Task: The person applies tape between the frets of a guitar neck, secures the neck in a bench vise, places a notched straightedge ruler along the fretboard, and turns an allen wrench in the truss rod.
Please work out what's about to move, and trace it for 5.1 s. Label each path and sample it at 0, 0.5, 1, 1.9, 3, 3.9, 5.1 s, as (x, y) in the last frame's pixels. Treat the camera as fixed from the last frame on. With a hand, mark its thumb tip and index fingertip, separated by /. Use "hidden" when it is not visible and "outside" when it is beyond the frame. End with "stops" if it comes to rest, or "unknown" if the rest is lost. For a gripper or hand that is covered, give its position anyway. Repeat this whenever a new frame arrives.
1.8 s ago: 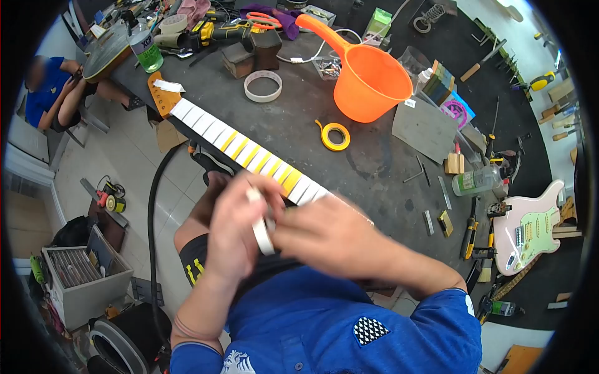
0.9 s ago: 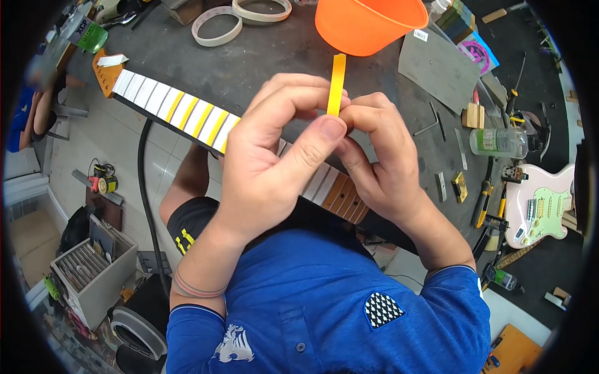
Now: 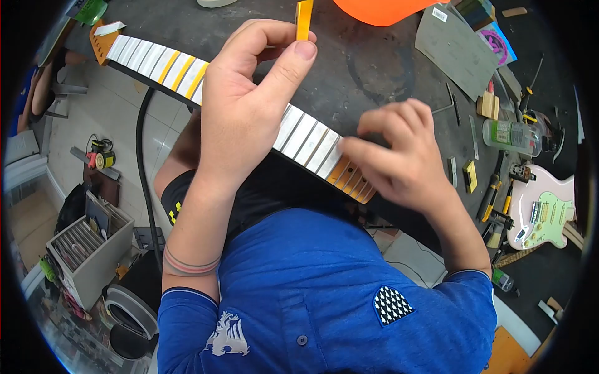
yellow tape roll: (302, 25) (306, 26) (306, 28) (302, 32) (259, 189) (273, 201) (272, 177)
left hand: (304, 47)/(308, 36) (311, 51)/(309, 47) (303, 50)/(308, 39) (305, 51)/(303, 52) (282, 219)/(268, 202) (305, 216)/(291, 206) (295, 172)/(294, 177)
right hand: (362, 159)/(352, 149) (368, 143)/(356, 140) (345, 174)/(341, 174) (347, 187)/(332, 178) (308, 207)/(313, 177) (340, 207)/(347, 195) (331, 111)/(338, 115)

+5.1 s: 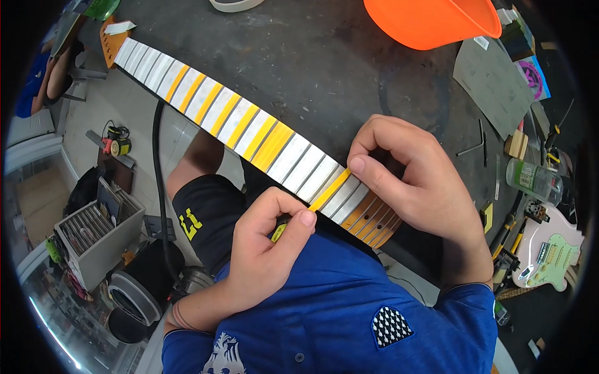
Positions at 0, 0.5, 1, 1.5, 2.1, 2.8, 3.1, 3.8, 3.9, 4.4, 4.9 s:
left hand: (308, 216)/(306, 218) (312, 216)/(313, 221) (312, 216)/(311, 221) (314, 215)/(314, 221) (315, 216)/(313, 221) (315, 208)/(318, 203) (313, 210)/(316, 208) (301, 217)/(302, 215) (300, 228)/(301, 221) (318, 274)/(344, 260) (320, 233)/(322, 233)
right hand: (354, 159)/(362, 161) (353, 163)/(360, 163) (353, 164)/(361, 164) (352, 162)/(361, 162) (353, 162)/(361, 164) (346, 159)/(352, 164) (328, 201)/(341, 184) (319, 202)/(327, 190) (320, 209)/(328, 191) (323, 274)/(330, 264) (358, 181)/(367, 183)

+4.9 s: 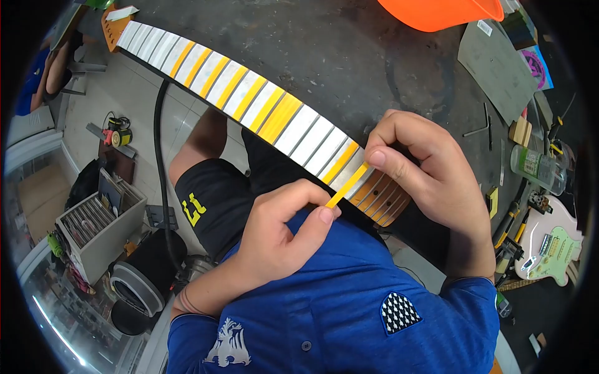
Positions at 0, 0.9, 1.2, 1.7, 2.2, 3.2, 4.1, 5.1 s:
yellow tape roll: hidden hidden hidden hidden hidden hidden (302, 225) (312, 236)
left hand: (329, 209)/(330, 209) (331, 197)/(331, 201) (331, 197)/(331, 201) (331, 197)/(329, 202) (332, 195)/(329, 197) (329, 191)/(332, 189) (314, 236)/(315, 211) (342, 204)/(341, 210)
right hand: (369, 152)/(377, 156) (372, 140)/(375, 145) (371, 140)/(375, 146) (371, 141)/(376, 143) (370, 141)/(375, 143) (323, 205)/(356, 195) (319, 240)/(336, 201) (386, 141)/(389, 147)

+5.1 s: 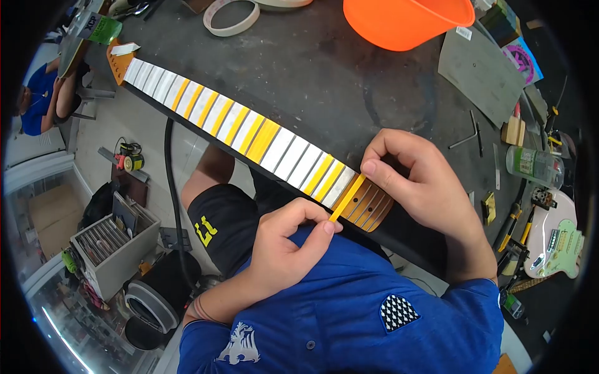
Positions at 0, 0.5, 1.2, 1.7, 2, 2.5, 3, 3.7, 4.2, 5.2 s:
left hand: (330, 223)/(329, 229) (327, 217)/(331, 223) (329, 215)/(336, 222) (328, 215)/(333, 222) (324, 216)/(327, 225) (325, 215)/(329, 224) (327, 213)/(329, 216) (326, 212)/(330, 210) (318, 214)/(317, 214) (331, 254)/(333, 225)

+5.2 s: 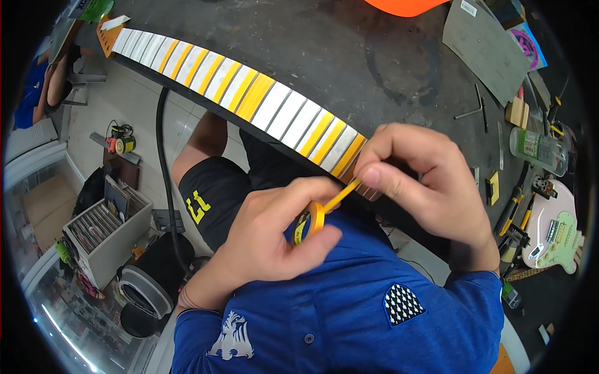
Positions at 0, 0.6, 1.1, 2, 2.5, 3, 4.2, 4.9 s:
yellow tape roll: (308, 225) hidden hidden hidden hidden hidden (319, 251) (321, 234)
left hand: (332, 223)/(333, 192) (331, 186)/(333, 190) (332, 186)/(331, 191) (329, 191)/(326, 196) (330, 187)/(328, 192) (332, 180)/(328, 185) (331, 245)/(357, 211) (342, 193)/(340, 199)
right hand: (362, 175)/(363, 178) (370, 126)/(371, 131) (368, 128)/(371, 132) (368, 129)/(371, 133) (367, 128)/(372, 132) (363, 147)/(365, 126) (338, 230)/(348, 222) (375, 133)/(380, 139)

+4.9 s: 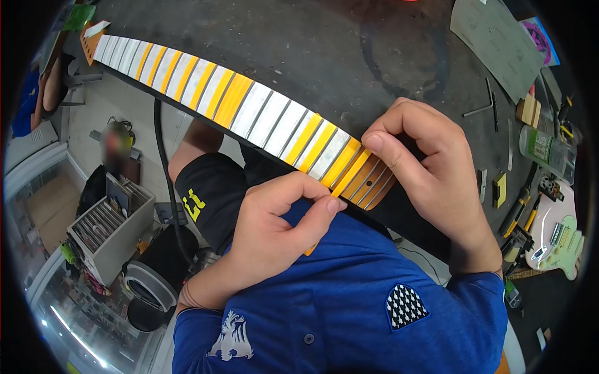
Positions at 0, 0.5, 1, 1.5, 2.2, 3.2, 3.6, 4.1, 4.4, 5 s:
yellow tape roll: (310, 247) (310, 242) (308, 243) (306, 243) (307, 238) hidden hidden hidden (310, 268) hidden
left hand: (333, 203)/(331, 209) (328, 199)/(330, 206) (330, 199)/(331, 208) (327, 198)/(328, 209) (326, 193)/(327, 200) (323, 193)/(325, 193) (307, 194)/(306, 196) (323, 257)/(338, 252) (337, 270)/(335, 234) (334, 205)/(335, 202)

